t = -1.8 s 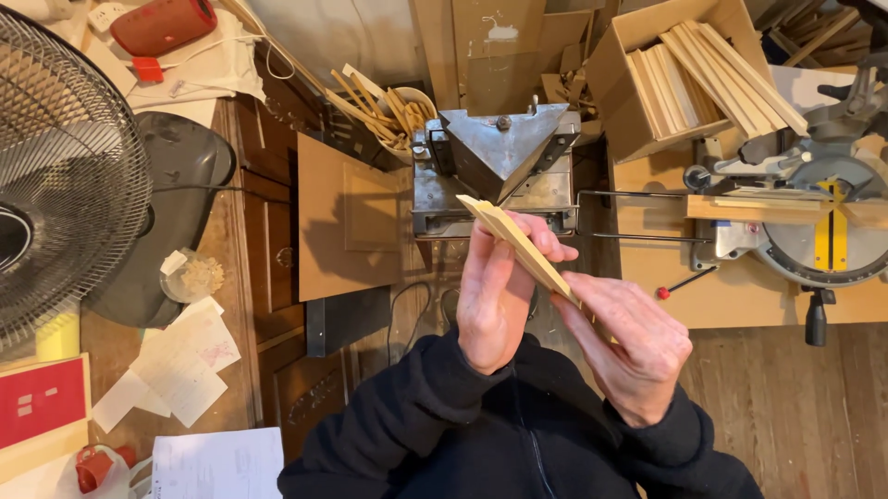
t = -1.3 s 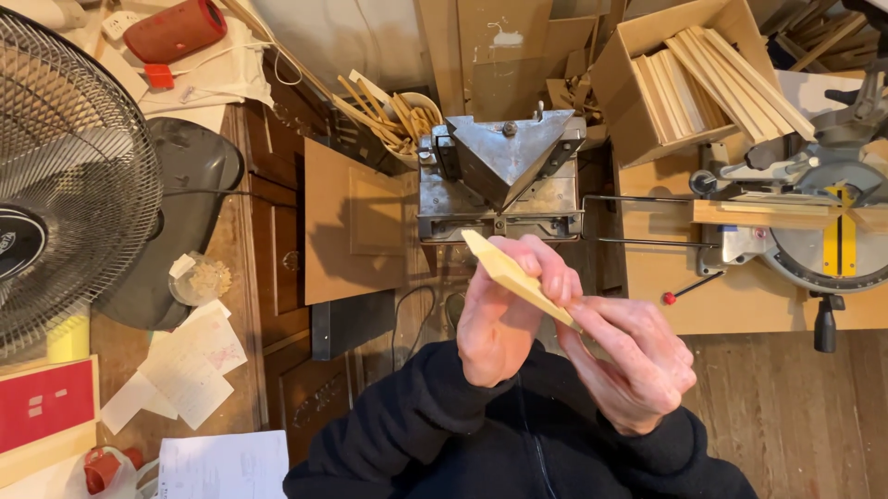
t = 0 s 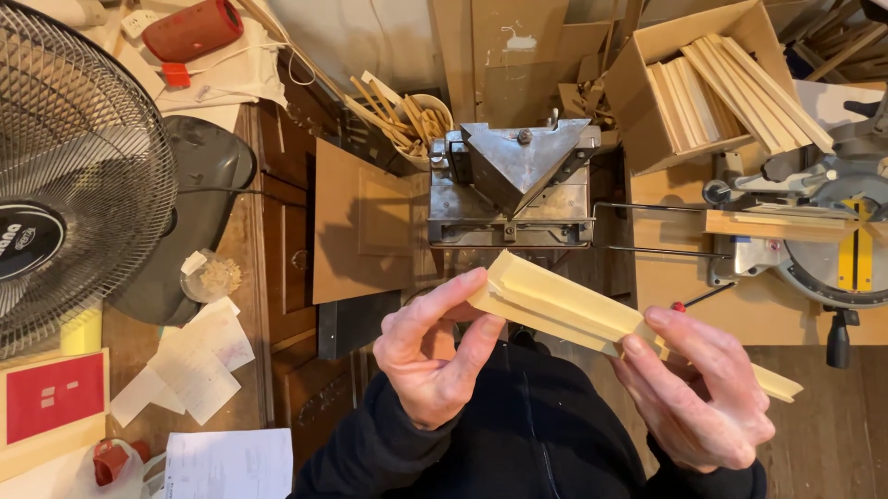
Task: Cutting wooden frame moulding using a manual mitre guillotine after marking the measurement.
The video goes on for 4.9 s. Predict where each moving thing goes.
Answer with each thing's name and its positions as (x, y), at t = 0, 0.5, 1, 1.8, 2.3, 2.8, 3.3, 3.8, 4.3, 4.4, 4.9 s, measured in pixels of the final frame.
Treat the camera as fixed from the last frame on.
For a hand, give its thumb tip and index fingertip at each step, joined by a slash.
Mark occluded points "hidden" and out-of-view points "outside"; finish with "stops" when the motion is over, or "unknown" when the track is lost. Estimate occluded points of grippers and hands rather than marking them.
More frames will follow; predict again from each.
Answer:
long wooden moulding strip: (631, 322) (632, 321) (633, 319) (630, 322) (634, 317) (636, 324) (635, 327) (638, 329) (653, 338) stops
short wooden moulding strip: (583, 327) (583, 329) (585, 327) (582, 329) (586, 326) (587, 333) (586, 336) (591, 342) (608, 344) stops
left hand: (497, 316)/(474, 268) (503, 319)/(479, 271) (499, 309)/(493, 263) (498, 308)/(495, 273) (522, 315)/(490, 276) (502, 310)/(496, 279) (498, 324)/(477, 283) (488, 316)/(483, 300) (489, 316)/(503, 290) stops
right hand: (619, 345)/(635, 334) (620, 343)/(637, 332) (619, 341)/(637, 330) (618, 338)/(631, 331) (623, 337)/(643, 325) (620, 346)/(641, 331) (617, 349)/(641, 334) (622, 349)/(643, 335) (638, 345)/(655, 342) (642, 343)/(654, 344) (645, 338)/(652, 344)

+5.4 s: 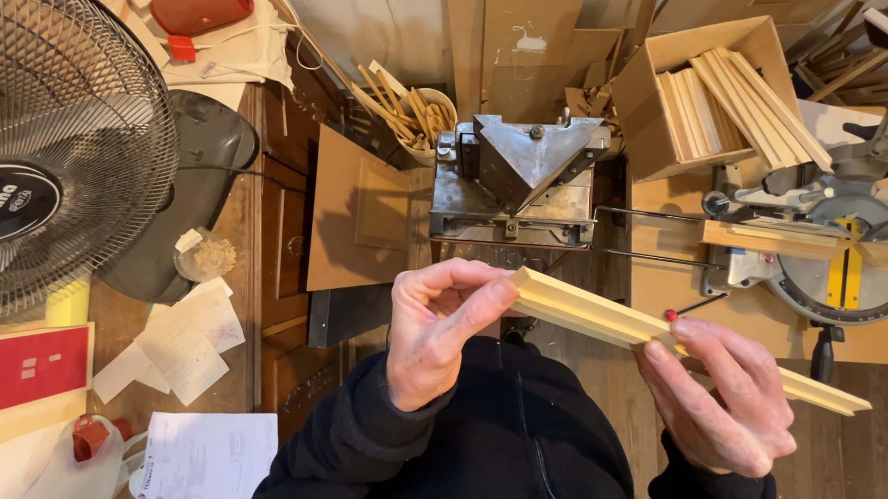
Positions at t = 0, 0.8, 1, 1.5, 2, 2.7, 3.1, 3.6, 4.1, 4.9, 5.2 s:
long wooden moulding strip: (669, 333) (666, 327) (649, 320) (600, 310) (599, 290) (515, 282) (521, 273) (465, 330) (460, 336) (494, 321) (492, 313)
short wooden moulding strip: (620, 335) (617, 330) (599, 324) (549, 324) (545, 306) (472, 307) (442, 285) (434, 354) (430, 359) (462, 338) (460, 332)
left hand: (505, 294)/(512, 280) (498, 287)/(508, 276) (524, 319)/(537, 241) (563, 348)/(570, 289) (549, 322)/(533, 263) (426, 315)/(414, 242) (392, 275)/(384, 218) (339, 342)/(337, 272) (356, 339)/(338, 277) (341, 329)/(348, 249) (341, 324)/(348, 245)
right hand: (654, 338)/(656, 340) (648, 335)/(654, 335) (631, 337)/(649, 323) (590, 346)/(630, 303) (637, 318)/(654, 296) (677, 372)/(719, 318) (694, 394)/(753, 305) (749, 459)/(887, 352) (710, 425)/(828, 357) (678, 407)/(732, 362) (666, 402)/(720, 358)

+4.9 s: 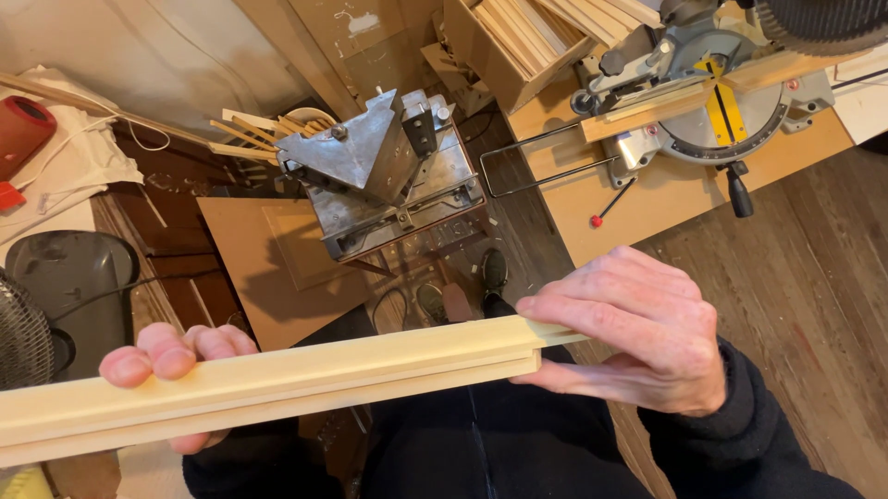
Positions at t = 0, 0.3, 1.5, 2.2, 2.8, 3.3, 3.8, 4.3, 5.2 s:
long wooden moulding strip: (305, 369) (304, 360) (310, 355) (399, 309) (476, 311) (371, 298) (327, 280) (365, 286) (363, 242)
short wooden moulding strip: (271, 406) (270, 400) (270, 396) (391, 342) (463, 337) (364, 330) (303, 317) (347, 316) (322, 274)
black pencil with red topper: (615, 201) (615, 201) (615, 201) (615, 201) (615, 201) (615, 201) (615, 201) (621, 195) (659, 258)
left hand: (180, 442)/(132, 369) (178, 437)/(133, 363) (182, 426)/(139, 358) (352, 370)/(343, 306) (379, 395)/(358, 350) (358, 351)/(337, 288) (427, 333)/(426, 232) (485, 305)/(476, 265) (454, 251)/(435, 220)
right hand: (518, 360)/(534, 300) (509, 359)/(526, 299) (514, 369)/(584, 289) (558, 292)/(564, 242) (615, 278)/(637, 233) (548, 290)/(546, 245) (518, 293)/(518, 246) (608, 196)/(616, 199) (626, 233)/(641, 218)

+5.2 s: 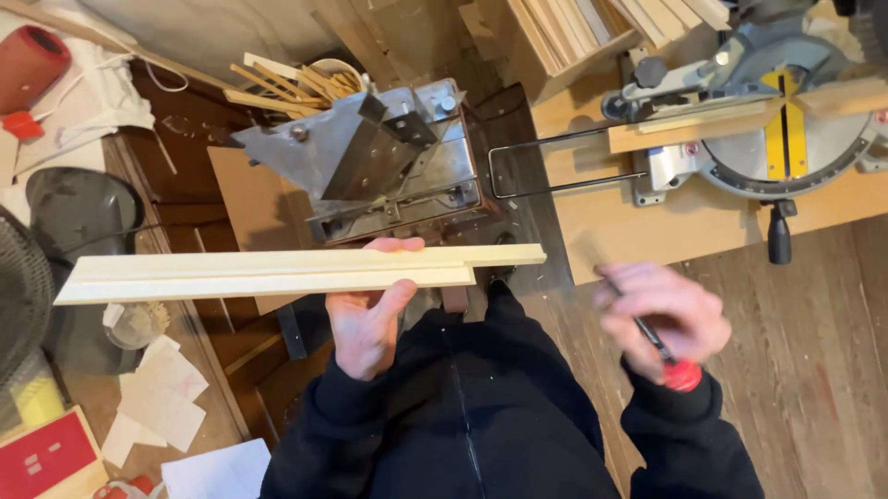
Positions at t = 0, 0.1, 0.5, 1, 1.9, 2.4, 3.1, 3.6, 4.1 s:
long wooden moulding strip: (312, 261) (305, 262) (281, 274) (283, 269) (432, 216) (453, 251) (419, 266) (395, 283) (364, 276)
short wooden moulding strip: (271, 284) (265, 286) (243, 301) (244, 299) (424, 223) (579, 180) (551, 162) stops
black pencil with red topper: (641, 326) (600, 326) (564, 328) (564, 326) (567, 302) (631, 252) (647, 241) (645, 222) (645, 222)
left hand: (411, 282)/(399, 243) (407, 282)/(392, 242) (405, 293)/(388, 251) (413, 294)/(393, 247) (534, 306)/(526, 277) (521, 290)/(524, 281) (490, 291)/(496, 279) (434, 287)/(441, 273) (386, 280)/(396, 266)
right hand: (599, 302)/(620, 289) (592, 328)/(585, 311) (544, 317)/(525, 296) (542, 313)/(521, 291) (539, 318)/(540, 290) (610, 254)/(619, 249) (637, 253)/(640, 241) (648, 244)/(648, 219) (488, 279)/(470, 259)

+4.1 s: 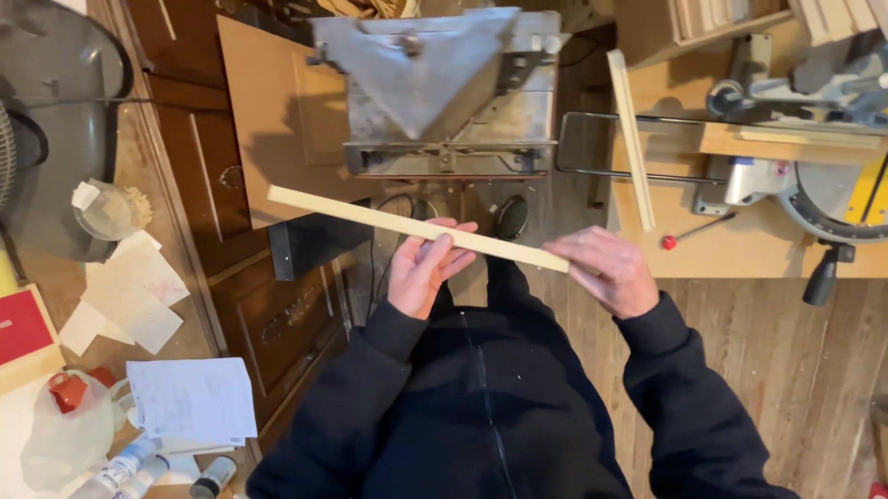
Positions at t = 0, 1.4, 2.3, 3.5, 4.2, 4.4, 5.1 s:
long wooden moulding strip: (419, 229) (339, 139) stops
left hand: (442, 238)/(453, 224) (403, 155)/(406, 134) (405, 158)/(409, 137) (404, 152)/(409, 131) (407, 150)/(405, 137) stops
right hand: (561, 266)/(550, 242) (540, 157)/(557, 135) (555, 122)/(555, 123) (492, 154)/(497, 127) (506, 168)/(509, 155) (496, 164)/(496, 146) (493, 169)/(489, 144)

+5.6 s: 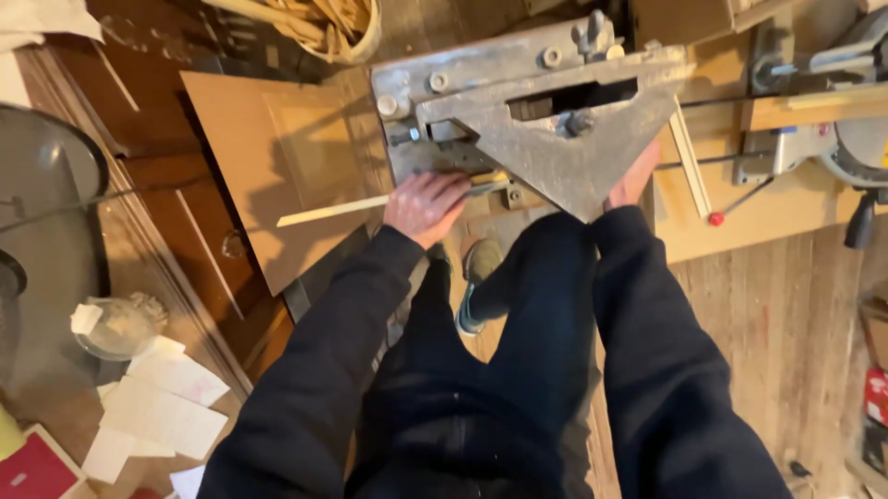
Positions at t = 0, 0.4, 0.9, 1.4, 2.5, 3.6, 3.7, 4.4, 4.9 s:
right hand: (623, 133)/(620, 131) (621, 130)/(611, 131) (632, 112)/(615, 125) (633, 124)/(615, 132) (603, 126)/(607, 126) (633, 118)/(621, 116) (634, 118)/(625, 108) (637, 114)/(622, 125) (638, 114)/(624, 123)

